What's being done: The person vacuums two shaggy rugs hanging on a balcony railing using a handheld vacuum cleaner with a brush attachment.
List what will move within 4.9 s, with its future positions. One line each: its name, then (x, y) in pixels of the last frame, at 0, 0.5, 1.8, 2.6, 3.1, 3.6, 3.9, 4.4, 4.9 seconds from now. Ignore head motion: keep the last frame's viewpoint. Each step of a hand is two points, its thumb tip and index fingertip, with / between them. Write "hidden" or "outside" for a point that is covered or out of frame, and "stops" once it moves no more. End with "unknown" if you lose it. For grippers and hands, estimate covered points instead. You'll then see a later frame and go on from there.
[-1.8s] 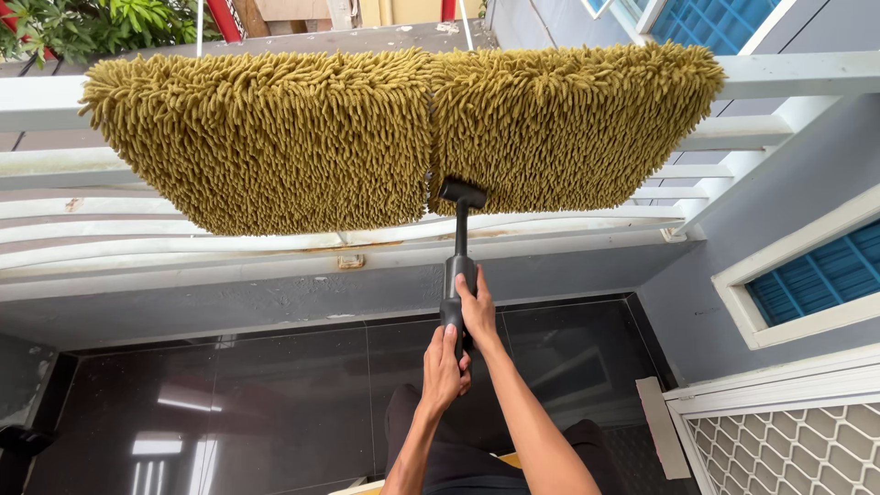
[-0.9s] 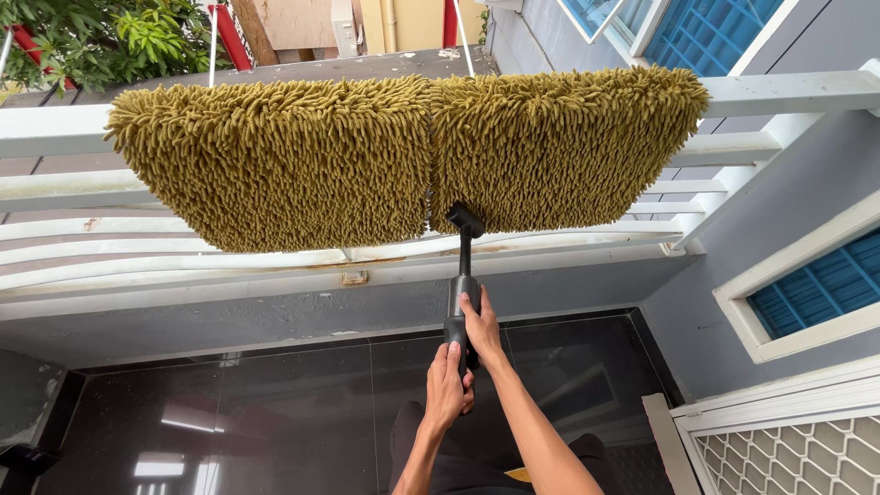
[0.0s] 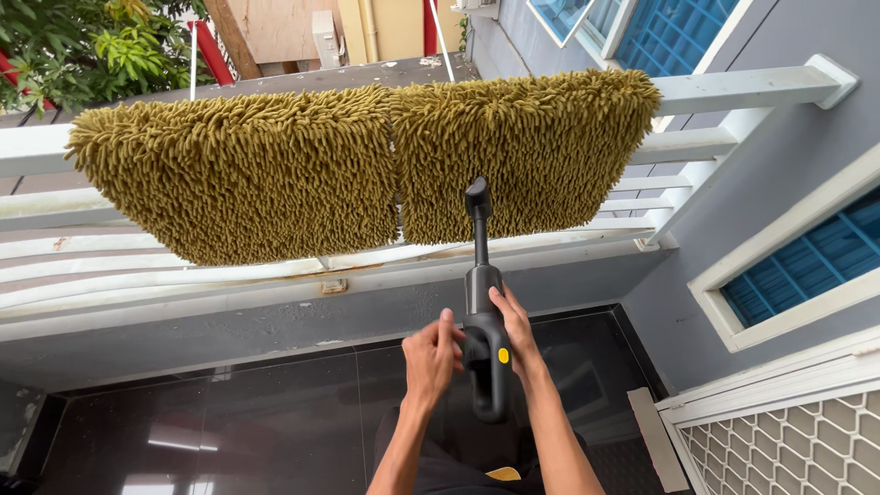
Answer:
black handheld vacuum cleaner: (484, 302) (477, 323) (478, 286) (503, 268) (507, 247) (506, 170) (506, 140) (524, 134) (543, 135)
left hand: (451, 315)/(462, 335) (462, 274)/(468, 288) (473, 250)/(464, 234) (514, 243)/(497, 220) (506, 215)/(493, 185) (494, 140)/(488, 127) (482, 114)/(484, 108) (499, 106)/(486, 108) (503, 115)/(489, 116)
right hand: (492, 291)/(483, 278) (483, 324)/(490, 308) (487, 315)/(487, 337) (517, 301)/(508, 317) (530, 286)/(515, 292) (573, 198)/(526, 180) (584, 142)/(529, 133) (629, 108)/(569, 121) (645, 93)/(585, 112)

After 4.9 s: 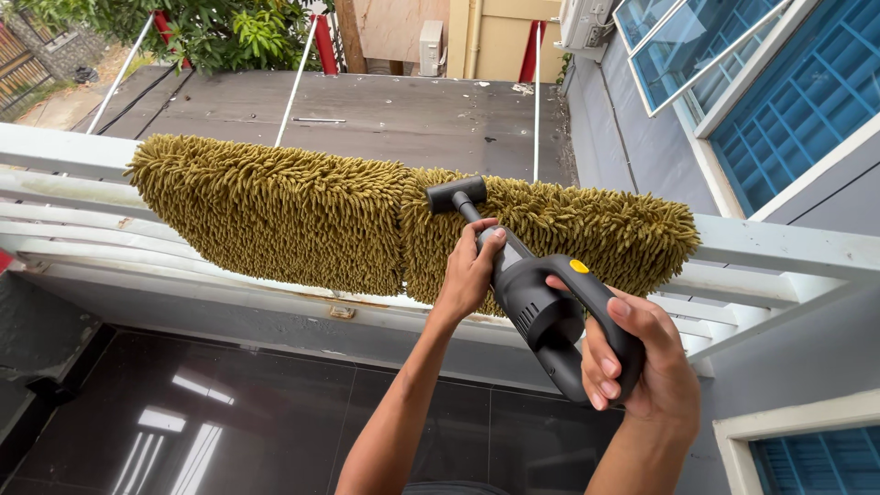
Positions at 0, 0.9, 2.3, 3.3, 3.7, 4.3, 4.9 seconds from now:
black handheld vacuum cleaner: (520, 275) (558, 283) (664, 279) (753, 280) (704, 283) (717, 289) (745, 290)
left hand: (495, 230)/(490, 219) (527, 233)/(515, 221) (622, 242)/(591, 235) (709, 248)/(654, 238) (654, 246)/(617, 237) (675, 251)/(641, 240) (702, 251)/(667, 239)
right hand: (617, 295)/(557, 279) (650, 290)/(589, 281) (828, 275)/(763, 264) outside (857, 292)/(826, 286) (867, 315)/(834, 311) outside/(872, 321)

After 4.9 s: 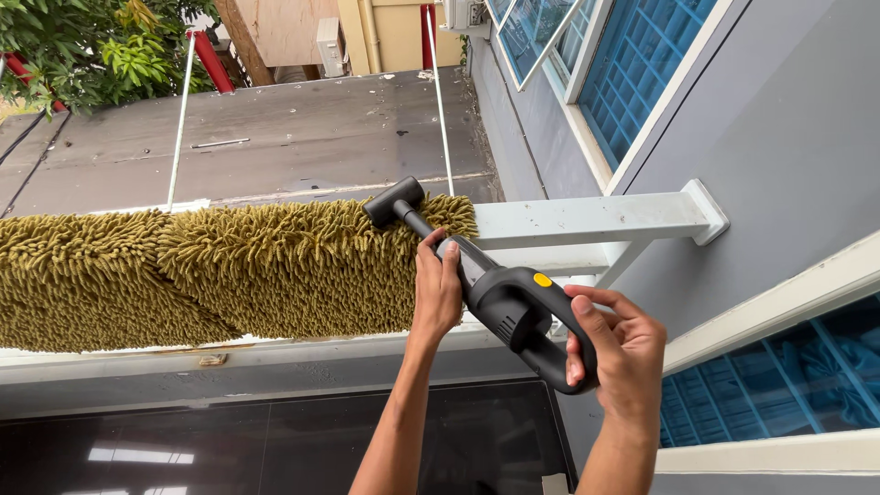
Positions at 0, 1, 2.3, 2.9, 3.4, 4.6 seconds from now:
black handheld vacuum cleaner: (483, 279) (543, 302) (463, 300) (410, 318) (344, 411) (293, 365)
left hand: (450, 243)/(440, 233) (502, 268)/(490, 252) (427, 273)/(415, 261) (366, 307)/(355, 286) (273, 406)/(302, 398) (303, 347)/(266, 327)
right hand: (582, 303)/(574, 293) (667, 313)/(671, 305) (553, 315)/(542, 307) (472, 388)/(459, 363) (416, 454)/(415, 434) (315, 428)/(321, 436)

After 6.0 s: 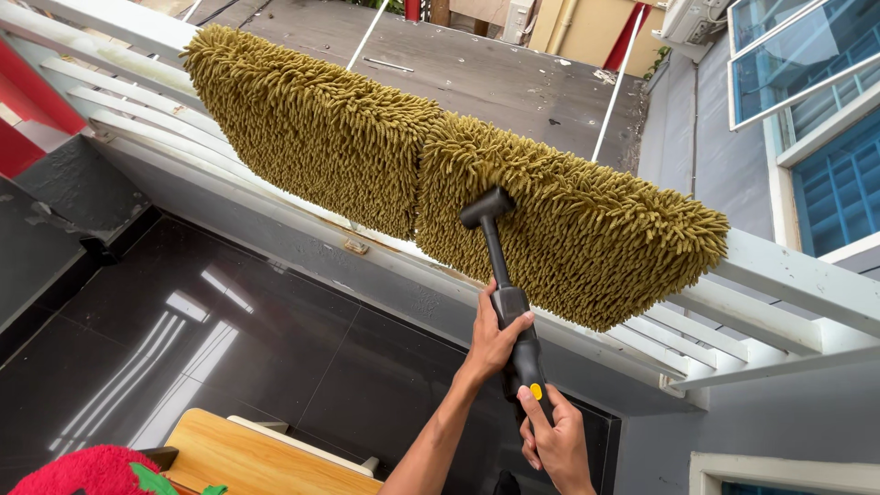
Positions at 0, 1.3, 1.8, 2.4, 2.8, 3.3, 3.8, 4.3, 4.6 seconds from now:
black handheld vacuum cleaner: (514, 318) (602, 351) (624, 361) (642, 377) (654, 386) (677, 387) (699, 405) (680, 424) (675, 394)
left hand: (530, 316)/(494, 281) (619, 341)/(565, 298) (642, 356)/(586, 313) (659, 373)/(602, 330) (668, 376)/(614, 335) (705, 390)/(635, 341) (735, 406)/(658, 352) (709, 423)/(640, 374) (681, 371)/(637, 341)
right hand: (523, 389)/(517, 403) (635, 429)/(617, 446) (662, 449)/(645, 467) (685, 454)/(667, 475) (689, 456)/(672, 478) (720, 469)/(695, 489) (748, 494)/outside outside (714, 479)/(683, 494)

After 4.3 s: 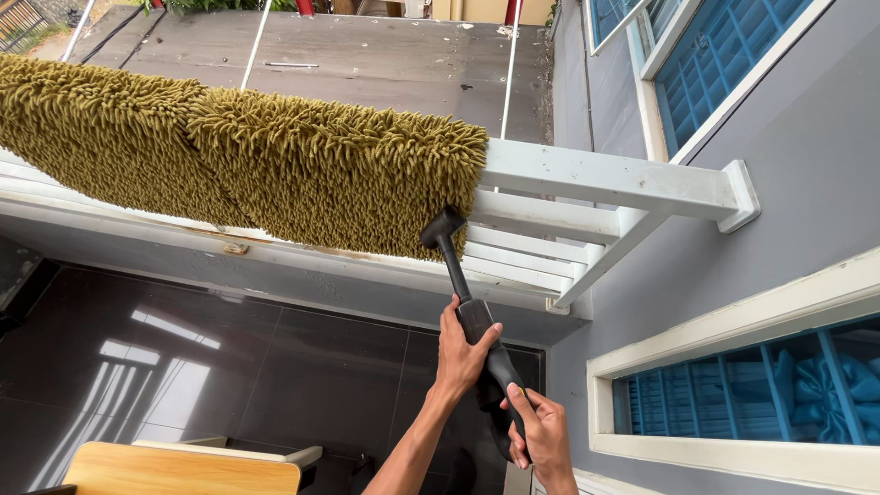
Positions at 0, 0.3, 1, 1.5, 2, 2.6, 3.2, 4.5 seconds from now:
black handheld vacuum cleaner: (480, 330) (466, 304) (385, 291) (424, 316) (447, 314) (449, 305) (462, 308) (454, 300)
left hand: (500, 323)/(454, 294) (464, 282)/(441, 265) (380, 274)/(366, 253) (428, 300)/(414, 282) (451, 299)/(431, 276) (430, 280)/(422, 262) (453, 262)/(461, 268) (467, 280)/(427, 243)
right hand: (513, 385)/(504, 412) (495, 369)/(481, 390) (401, 354)/(392, 368) (440, 374)/(426, 390) (470, 377)/(455, 392) (479, 381)/(461, 395) (482, 384)/(468, 399) (490, 368)/(474, 389)

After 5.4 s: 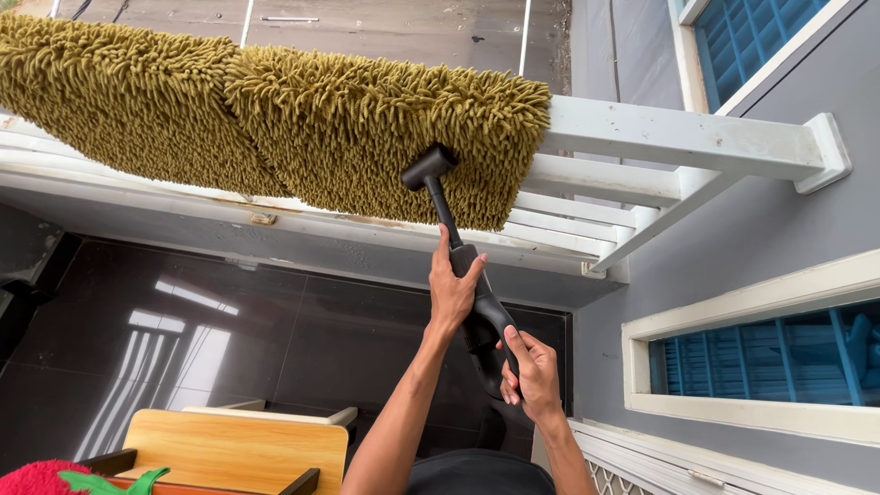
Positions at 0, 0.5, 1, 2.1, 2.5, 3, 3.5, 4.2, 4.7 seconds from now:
black handheld vacuum cleaner: (472, 275) (398, 254) (427, 281) (373, 239) (426, 268) (323, 233) (370, 235) (476, 274) (529, 303)
left hand: (484, 257)/(441, 224) (409, 233)/(363, 202) (441, 261)/(405, 233) (383, 214)/(341, 197) (439, 248)/(405, 225) (321, 206)/(298, 199) (370, 206)/(349, 197) (478, 245)/(443, 228) (532, 274)/(498, 249)
right hand: (510, 330)/(499, 354) (439, 309)/(431, 331) (453, 324)/(444, 347) (411, 281)/(406, 303) (445, 314)/(439, 335) (328, 271)/(342, 292) (372, 273)/(382, 294) (492, 323)/(487, 330) (540, 354)/(542, 348)

